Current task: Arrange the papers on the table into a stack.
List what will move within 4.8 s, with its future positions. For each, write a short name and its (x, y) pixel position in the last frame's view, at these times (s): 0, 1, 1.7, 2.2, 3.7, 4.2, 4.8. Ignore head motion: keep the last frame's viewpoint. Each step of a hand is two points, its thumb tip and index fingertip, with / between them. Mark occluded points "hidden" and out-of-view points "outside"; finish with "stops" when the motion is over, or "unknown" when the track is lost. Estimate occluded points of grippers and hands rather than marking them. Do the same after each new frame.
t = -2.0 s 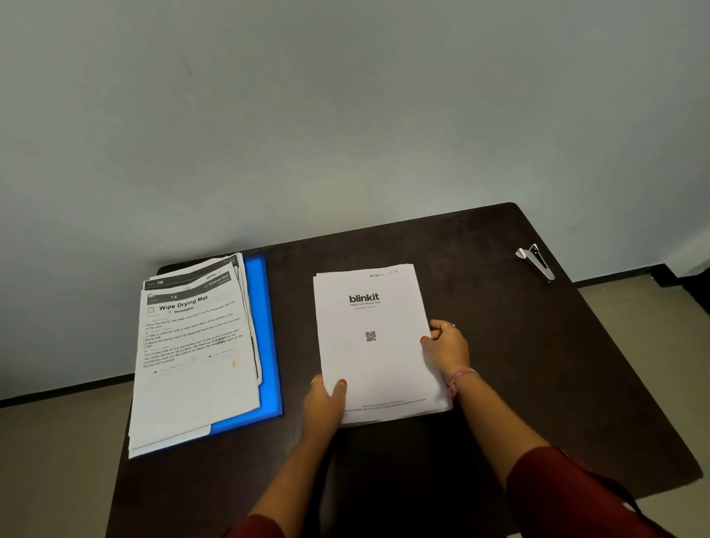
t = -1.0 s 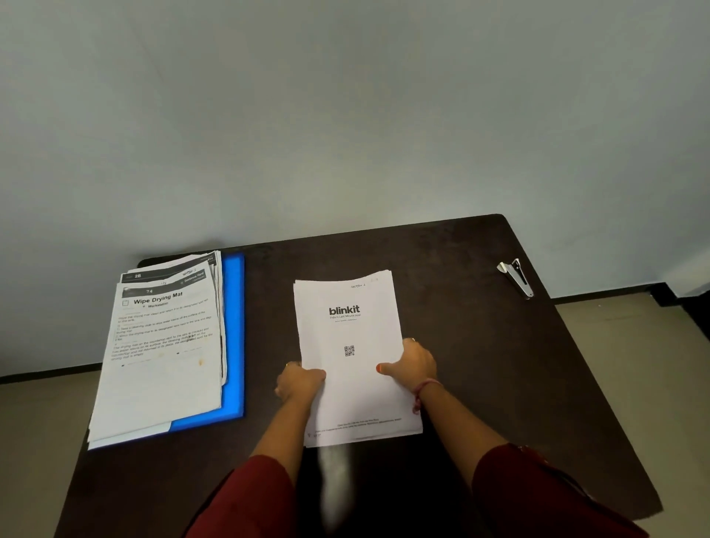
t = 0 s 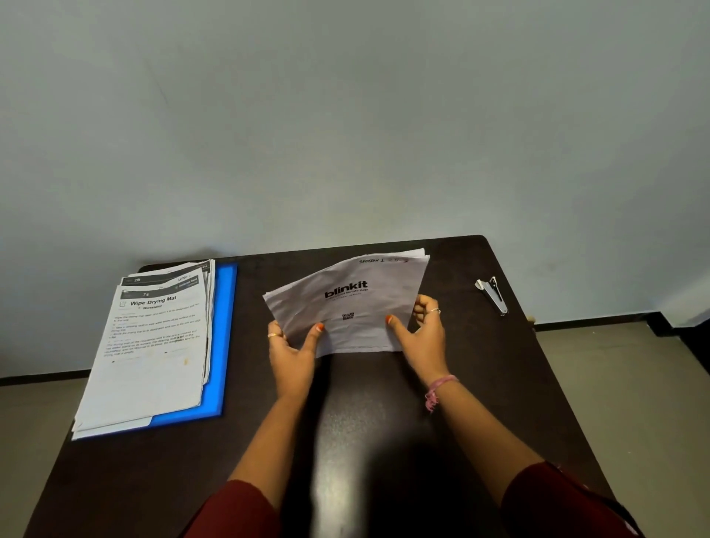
blinkit paper stack: (351, 307) (338, 299) (172, 351) (151, 366) (162, 372) (194, 376) (291, 382)
pile of printed instruction sheets: (148, 346) (148, 346) (148, 346) (148, 346) (186, 283) (211, 280) (293, 277)
blue folder: (221, 342) (221, 342) (221, 342) (221, 342) (227, 333) (263, 337) (359, 345)
left hand: (322, 326)/(297, 310) (303, 330)/(287, 322) (115, 377)/(117, 363) (88, 391)/(92, 385) (106, 355)/(114, 364) (137, 361)/(147, 365) (236, 365)/(244, 373)
right hand: (388, 317)/(408, 298) (394, 319)/(390, 308) (219, 357)/(216, 347) (195, 364)/(189, 355) (224, 347)/(221, 343) (263, 352)/(262, 346) (363, 362)/(362, 356)

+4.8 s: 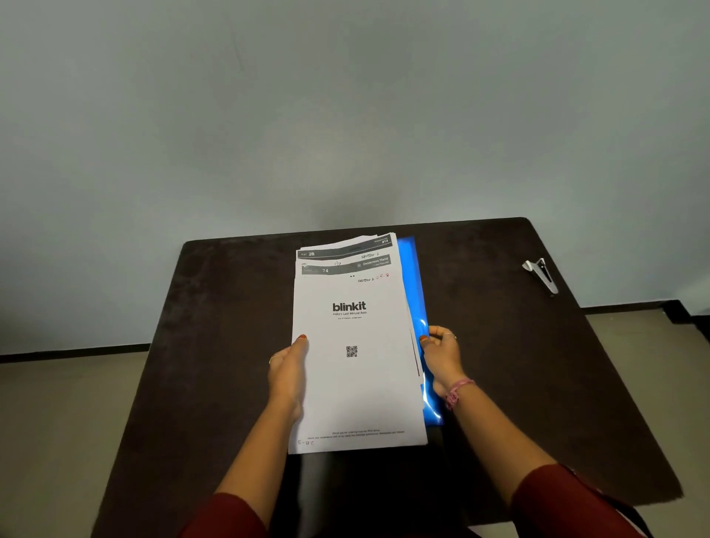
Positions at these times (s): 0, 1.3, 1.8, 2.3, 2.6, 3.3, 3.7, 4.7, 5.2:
blinkit paper stack: (354, 356) (412, 370) (412, 369) (412, 369) (412, 369) (412, 369) (411, 367) (406, 382) (416, 404)
pile of printed instruction sheets: (345, 255) (427, 276) (401, 279) stops
blue folder: (419, 322) (505, 340) (474, 331) stops
left hand: (309, 337)/(312, 347) (367, 360)/(363, 382) (388, 379)/(354, 345) (391, 402)/(368, 367) (389, 407)/(367, 366) (389, 408)/(366, 368) (389, 406)/(366, 364) (358, 288)/(373, 292) (362, 297)/(362, 325)
right hand: (425, 338)/(423, 332) (477, 321)/(479, 309) (430, 311)/(426, 283) (418, 309)/(425, 285) (416, 312)/(429, 297) (422, 319)/(430, 289) (418, 307)/(415, 290) (442, 335)/(435, 322) (441, 315)/(435, 306)

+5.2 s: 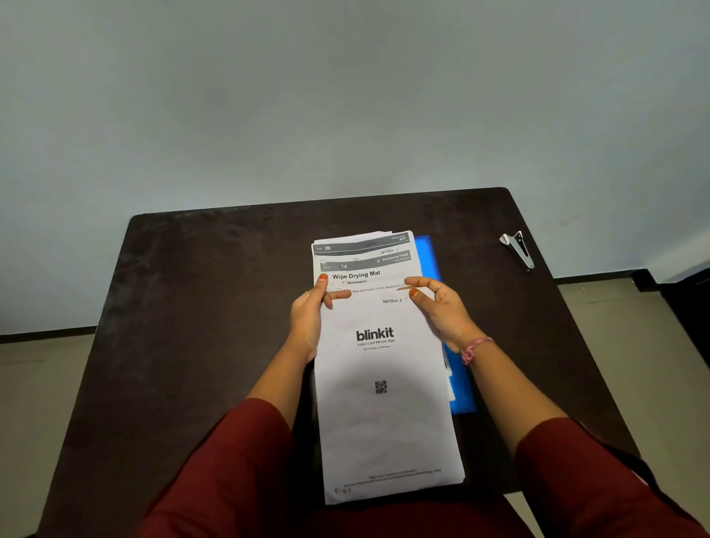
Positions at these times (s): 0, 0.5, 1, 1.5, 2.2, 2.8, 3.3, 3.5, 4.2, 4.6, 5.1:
blinkit paper stack: (383, 388) (386, 398) (381, 393) (381, 399) (383, 401) (386, 397) (386, 399) stops
left hand: (325, 276)/(325, 307) (327, 307)/(327, 303) (308, 322)/(314, 300) (333, 348)/(338, 321) (318, 398)/(343, 369) (348, 376)/(343, 373) (319, 382)/(348, 358) (331, 382)/(345, 369) (348, 380)/(355, 372) (347, 386)/(352, 382) (354, 380)/(353, 357)
right hand: (411, 294)/(404, 284) (420, 314)/(416, 301) (420, 309)/(416, 300) (445, 372)/(432, 361) (420, 312)/(415, 308) (439, 370)/(433, 367) (416, 321)/(412, 306) (418, 322)/(415, 316) (405, 312)/(400, 290) (405, 317)/(406, 314) (427, 350)/(411, 350)

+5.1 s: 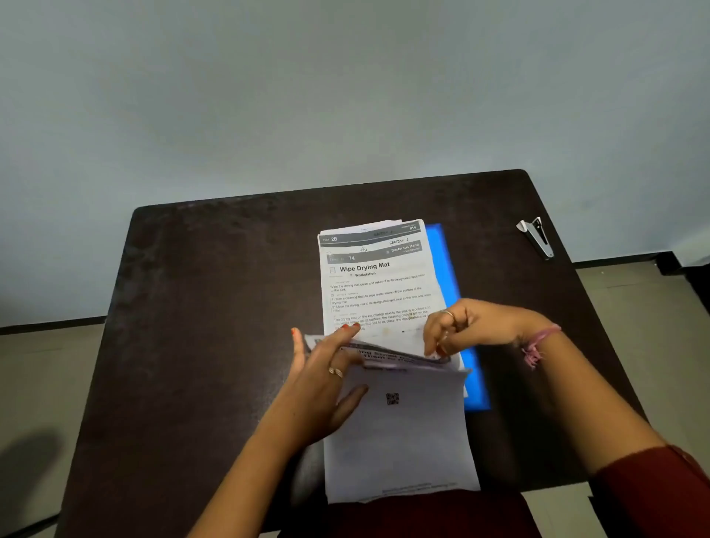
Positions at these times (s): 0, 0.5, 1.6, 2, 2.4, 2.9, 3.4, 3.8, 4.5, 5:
blinkit paper stack: (394, 404) (393, 399) (384, 405) (388, 383) (410, 353) (411, 284) (393, 289) (385, 279) (419, 323) (430, 378)
left hand: (363, 383)/(362, 358) (341, 335)/(330, 292) (331, 380)/(315, 370) (350, 381)/(321, 356) (377, 353)/(354, 338) (366, 296)/(347, 276) (354, 300)/(325, 280) (346, 295)/(322, 276) (368, 308)/(371, 307) (368, 323)/(379, 313)
right hand: (439, 351)/(423, 352) (449, 333)/(423, 327) (424, 363)/(422, 338) (437, 344)/(435, 321) (465, 314)/(468, 295) (473, 267)/(483, 248) (454, 281)/(458, 256) (438, 281)/(449, 254) (470, 293)/(460, 284) (474, 353)/(468, 348)

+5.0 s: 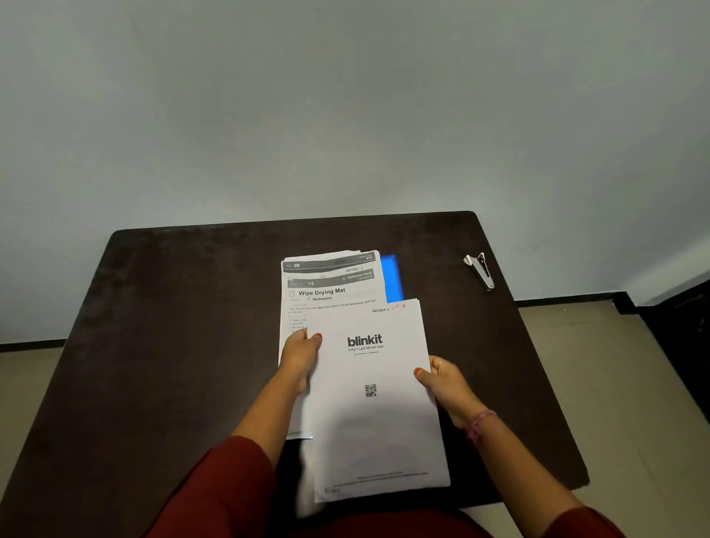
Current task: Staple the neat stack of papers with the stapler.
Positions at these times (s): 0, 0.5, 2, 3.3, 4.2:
silver stapler: (479, 270) (479, 270) (403, 299) (324, 310) (320, 311)
left hand: (318, 341)/(328, 332) (312, 345)/(318, 340) (312, 345)/(315, 338) (311, 342)/(314, 337) (323, 330)/(321, 324)
right hand: (415, 372)/(409, 368) (472, 291)/(482, 282) (413, 297)/(409, 291) (330, 301)/(320, 294) (320, 310)/(318, 305)

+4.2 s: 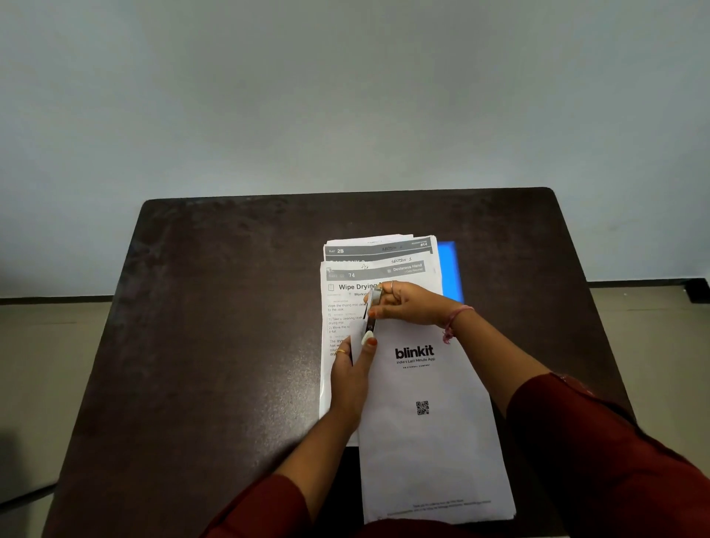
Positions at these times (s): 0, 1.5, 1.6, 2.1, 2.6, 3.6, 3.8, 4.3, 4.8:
blinkit paper stack: (425, 412) (419, 413) (420, 412) (419, 413) (421, 414) (360, 365) (322, 341) (242, 360) (229, 351)
silver stapler: (371, 314) (372, 314) (372, 313) (439, 268) (521, 354) (523, 363) stops
left hand: (373, 335)/(369, 325) (373, 329)/(371, 327) (375, 335)/(371, 330) (360, 344)/(366, 339) (359, 342)/(359, 336) (282, 304)/(291, 302) (260, 338)/(266, 336) (186, 378)/(197, 373) (180, 365)/(175, 362)
right hand: (370, 312)/(366, 302) (368, 327)/(376, 310) (367, 329)/(368, 307) (423, 275)/(436, 263) (517, 368)/(528, 359) (424, 390)/(428, 362) (378, 374)/(375, 353) (290, 386)/(296, 372) (290, 390)/(294, 365)

